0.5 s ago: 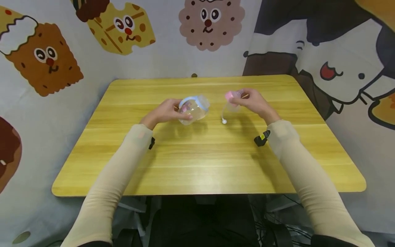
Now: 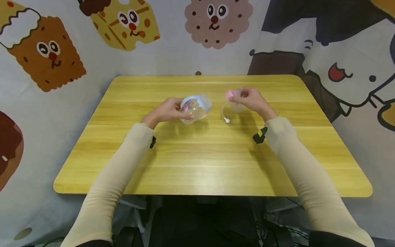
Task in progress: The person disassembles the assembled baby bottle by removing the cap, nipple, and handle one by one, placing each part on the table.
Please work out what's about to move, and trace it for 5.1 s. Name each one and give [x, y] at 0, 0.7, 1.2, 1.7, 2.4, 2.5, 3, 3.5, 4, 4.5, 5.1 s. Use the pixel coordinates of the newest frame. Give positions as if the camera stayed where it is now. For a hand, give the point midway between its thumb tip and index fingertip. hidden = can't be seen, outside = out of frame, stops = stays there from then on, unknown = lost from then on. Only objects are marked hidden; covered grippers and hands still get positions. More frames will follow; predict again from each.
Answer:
pink nipple collar with weighted straw: [233, 95] [226, 97] [223, 99] stops
right hand: [234, 98] [226, 98] [224, 99] [223, 99] [224, 101] [224, 101] [225, 99] [227, 97] [228, 95] [226, 97] [221, 97]

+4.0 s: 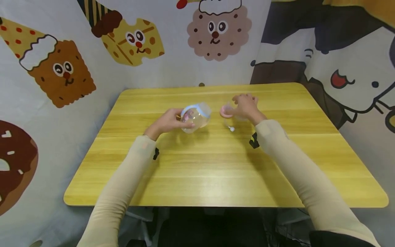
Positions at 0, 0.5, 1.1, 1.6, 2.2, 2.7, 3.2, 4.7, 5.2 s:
clear baby bottle body: [196, 117] [196, 118] [195, 116] [196, 115] [198, 114] [198, 113] [198, 112] [188, 117] [183, 116]
light blue bottle handle: [199, 109] [199, 109] [198, 108] [198, 106] [201, 106] [202, 105] [201, 104] [205, 90] [200, 97]
left hand: [193, 122] [193, 123] [193, 121] [194, 119] [196, 117] [196, 117] [196, 118] [186, 119] [182, 118]
right hand: [230, 104] [228, 106] [223, 106] [217, 111] [211, 116] [211, 118] [212, 116] [214, 103] [211, 107]

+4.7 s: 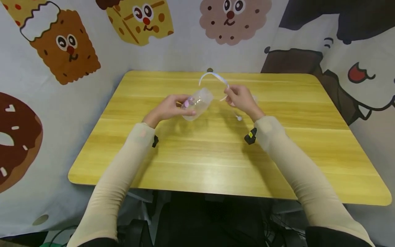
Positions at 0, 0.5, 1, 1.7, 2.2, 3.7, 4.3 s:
clear baby bottle body: [197, 104] [192, 103] [190, 102] [187, 102] [187, 101] [173, 86] [175, 89]
light blue bottle handle: [217, 76] [211, 84] [207, 91] [205, 94] stops
left hand: [195, 106] [191, 105] [188, 104] [186, 104] [186, 103] [175, 89] [176, 91]
right hand: [226, 91] [221, 95] [216, 99] [214, 102] [213, 103] [233, 92] [234, 93]

